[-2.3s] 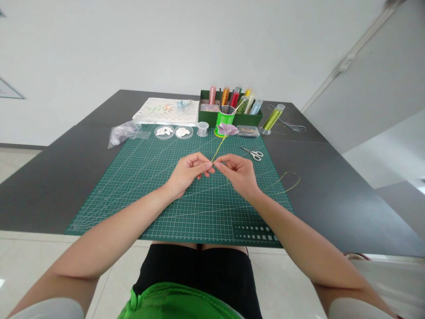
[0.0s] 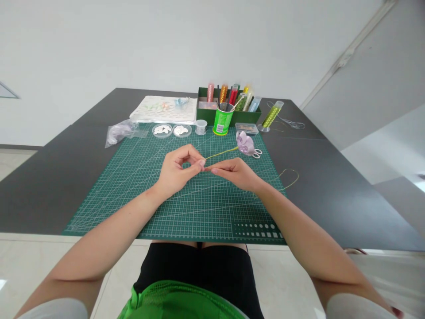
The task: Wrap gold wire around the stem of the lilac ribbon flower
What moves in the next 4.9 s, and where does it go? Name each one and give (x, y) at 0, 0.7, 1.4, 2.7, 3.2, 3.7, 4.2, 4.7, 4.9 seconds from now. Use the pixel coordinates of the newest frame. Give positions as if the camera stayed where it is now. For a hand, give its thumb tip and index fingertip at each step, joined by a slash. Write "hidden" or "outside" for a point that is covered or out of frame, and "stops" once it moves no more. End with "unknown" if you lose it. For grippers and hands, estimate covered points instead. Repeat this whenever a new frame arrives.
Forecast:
lilac ribbon flower with green stem: (244, 144) (230, 134) (231, 157) (258, 173) (252, 160) (241, 141) (244, 149) (243, 145) (239, 137)
thin gold wire: (278, 191) (278, 191) (265, 193) (281, 181) (283, 188) stops
left hand: (210, 161)/(201, 167) (196, 152)/(195, 158) (202, 165)/(201, 171) (214, 168)/(211, 172) (215, 162)/(207, 166) (200, 149)/(192, 156) (207, 154)/(198, 161) (211, 159)/(204, 164) (213, 161)/(208, 166)
right hand: (209, 172)/(201, 172) (207, 185)/(201, 188) (221, 186)/(210, 189) (219, 161)/(214, 168) (217, 162)/(212, 167) (234, 138)/(228, 157) (216, 154)/(199, 152) (209, 156)/(209, 158) (211, 156)/(210, 158)

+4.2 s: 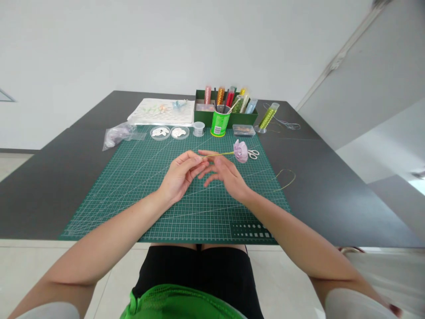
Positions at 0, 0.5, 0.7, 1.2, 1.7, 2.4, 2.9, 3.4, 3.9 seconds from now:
lilac ribbon flower with green stem: (240, 152) (239, 148) (235, 139) (231, 138) (230, 137) (211, 140) (200, 150) (202, 154) (208, 165)
left hand: (204, 156)/(196, 163) (208, 161)/(202, 166) (210, 164)/(205, 168) (211, 164)/(209, 167) (213, 167)/(211, 169) (206, 160)/(208, 154) (206, 160)/(208, 160) (209, 162)/(211, 164) (210, 169)/(204, 178)
right hand: (213, 156)/(196, 154) (206, 159)/(206, 160) (208, 159)/(207, 161) (209, 162)/(208, 169) (211, 162)/(209, 166) (205, 168)/(204, 172) (199, 181)/(200, 184) (200, 180)/(200, 184) (209, 173)/(222, 179)

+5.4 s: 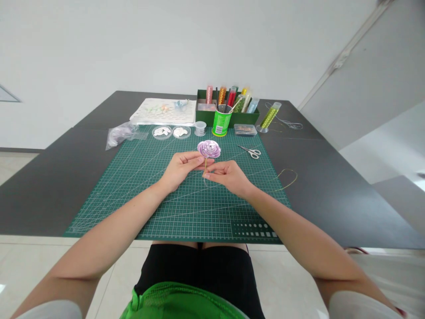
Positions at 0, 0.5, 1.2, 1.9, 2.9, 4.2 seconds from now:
lilac ribbon flower with green stem: (209, 150) (232, 132) (251, 123) (246, 127) (208, 149) (209, 145)
gold metal stick: hidden hidden hidden (185, 171) (199, 176) (198, 183)
thin gold wire: (279, 191) (278, 190) (265, 192) (258, 191) (269, 187) (270, 188)
left hand: (208, 159)/(211, 161) (204, 138)/(204, 143) (223, 108)/(225, 110) (200, 136)/(205, 143) (206, 157)/(212, 162) (211, 160)/(208, 161)
right hand: (203, 176)/(203, 179) (218, 155)/(218, 158) (233, 143)/(231, 146) (225, 148)/(224, 152) (195, 174)/(199, 179) (205, 171)/(203, 175)

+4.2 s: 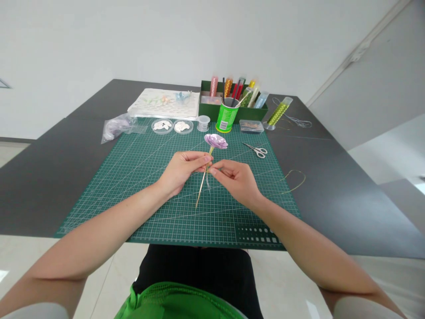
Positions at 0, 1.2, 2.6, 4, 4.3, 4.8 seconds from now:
lilac ribbon flower with green stem: (215, 142) (216, 143) (217, 148) (226, 153) (225, 152) (229, 149)
gold metal stick: (202, 184) (205, 190) (212, 183) (214, 181) stops
left hand: (217, 159)/(213, 160) (219, 162)/(215, 165) (220, 164)/(219, 162) (218, 168)/(223, 173) (220, 169)/(222, 176) (222, 165)/(227, 172)
right hand: (209, 171)/(207, 175) (211, 177)/(204, 178) (209, 164)/(219, 166) (217, 161)/(221, 169) (216, 161)/(219, 167) (219, 158)/(220, 159)

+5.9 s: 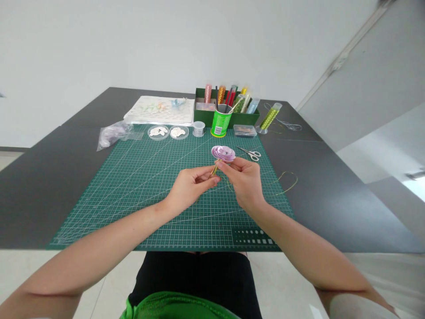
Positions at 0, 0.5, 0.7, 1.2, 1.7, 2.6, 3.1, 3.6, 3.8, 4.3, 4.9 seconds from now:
lilac ribbon flower with green stem: (223, 154) (221, 152) (223, 151) (221, 151) (223, 155) (221, 149) (228, 152) (230, 156) (232, 155) (230, 153) (231, 194)
gold metal stick: (207, 181) (206, 182) (207, 182) (208, 180) (209, 185) (208, 180) (208, 177) (209, 184) (207, 179) (207, 180) (207, 192)
thin gold wire: (279, 194) (279, 193) (279, 194) (280, 194) (283, 194) (280, 194) (280, 193) (280, 193) (280, 194) (280, 194) (282, 184)
left hand: (221, 179)/(224, 169) (220, 173)/(220, 181) (219, 170)/(217, 183) (220, 167)/(217, 181) (222, 175)/(216, 186) (215, 171)/(216, 186) (220, 168)/(213, 184) (219, 176)/(209, 185) (219, 167)/(217, 181) (217, 168)/(206, 184) (209, 193)/(203, 206)
right hand: (214, 161)/(215, 164) (213, 162)/(215, 165) (213, 162)/(216, 166) (214, 162)/(215, 166) (216, 175)/(213, 171) (217, 169)/(211, 170) (217, 168)/(212, 168) (213, 170)/(212, 175) (214, 166)/(219, 176) (215, 170)/(217, 174) (225, 165)/(221, 168)

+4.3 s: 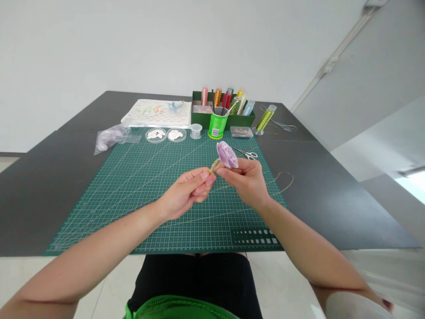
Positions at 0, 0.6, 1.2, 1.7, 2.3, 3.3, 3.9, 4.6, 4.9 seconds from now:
lilac ribbon flower with green stem: (226, 155) (229, 195) (209, 149) (216, 144) (223, 156) (228, 163) (222, 156) (221, 156) (218, 154)
gold metal stick: (205, 182) (206, 194) (192, 161) (199, 162) (205, 171) (210, 179) (209, 172) (207, 179) (205, 184)
thin gold wire: (276, 194) (278, 184) (272, 185) (273, 185) (274, 188) (271, 183) stops
left hand: (215, 170)/(204, 186) (207, 195)/(202, 208) (194, 161)/(196, 171) (206, 159)/(202, 172) (211, 168)/(208, 184) (218, 175)/(213, 190) (215, 171)/(205, 186) (216, 175)/(211, 182) (215, 172)/(212, 183)
right hand: (212, 172)/(215, 176) (223, 167)/(218, 170) (218, 176)/(212, 175) (215, 167)/(212, 173) (215, 166)/(209, 163) (211, 173)/(216, 171) (198, 177)/(199, 169) (211, 173)/(210, 175) (209, 171)/(210, 178)

